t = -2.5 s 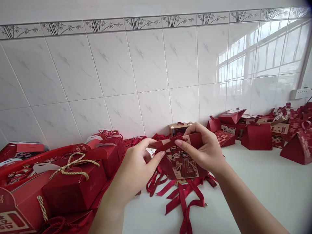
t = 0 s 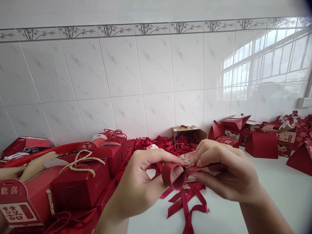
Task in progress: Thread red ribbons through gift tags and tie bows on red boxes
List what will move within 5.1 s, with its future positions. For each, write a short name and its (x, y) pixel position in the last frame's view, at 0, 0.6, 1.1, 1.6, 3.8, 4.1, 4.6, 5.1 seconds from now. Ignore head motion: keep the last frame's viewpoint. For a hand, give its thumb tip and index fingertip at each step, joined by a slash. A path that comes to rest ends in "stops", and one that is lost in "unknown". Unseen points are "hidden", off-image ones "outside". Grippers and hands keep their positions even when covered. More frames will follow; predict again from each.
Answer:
red patterned gift box: (196, 166) (191, 161) (181, 152) (179, 160) hidden hidden hidden hidden
red ribbon handle: (172, 175) (171, 170) (169, 161) (172, 152) hidden hidden hidden hidden
bunch of red ribbons: (184, 197) (184, 197) (184, 197) (184, 197) (184, 197) (184, 197) (184, 197) (191, 181)
left hand: (182, 167)/(190, 169) (175, 173)/(186, 165) (165, 155)/(178, 155) (169, 156)/(177, 150) (206, 210)/(197, 186) outside/(189, 231) (180, 217)/(169, 197) (171, 187)/(162, 178)
right hand: (190, 172)/(202, 175) (189, 165)/(199, 171) (189, 155)/(175, 147) (182, 153)/(182, 156) (214, 173)/(211, 168) outside/(228, 233) (213, 215)/(220, 194) (208, 184)/(212, 174)

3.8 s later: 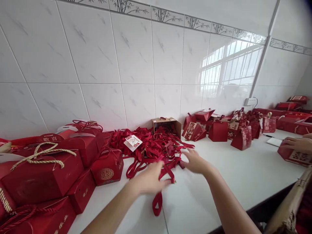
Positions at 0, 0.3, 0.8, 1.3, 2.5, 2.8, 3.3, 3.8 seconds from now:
bunch of red ribbons: (157, 156) (157, 156) (157, 156) (155, 156) (157, 150) (156, 147) (154, 147) (117, 136)
left hand: (170, 180)/(167, 165) (168, 228)/(158, 199) (153, 192)/(144, 180) (147, 172)/(140, 165) (153, 164)/(153, 163) (154, 171)/(154, 173) (154, 161)/(154, 164) (97, 118)/(102, 129)
right hand: (180, 154)/(178, 151) (188, 216)/(187, 196) (177, 185)/(185, 170) (177, 164)/(181, 157) (181, 140)/(181, 141) (182, 142)/(182, 143) (184, 143)/(183, 144) (181, 141)/(181, 142)

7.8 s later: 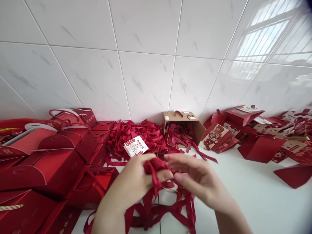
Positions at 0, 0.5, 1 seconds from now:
bunch of red ribbons: (156, 173) (100, 194) (117, 210)
left hand: (170, 172)/(164, 171) (84, 145)/(109, 162) (147, 173)/(125, 169)
right hand: (174, 173)/(166, 159) (172, 154)/(173, 150) (181, 144)/(181, 143)

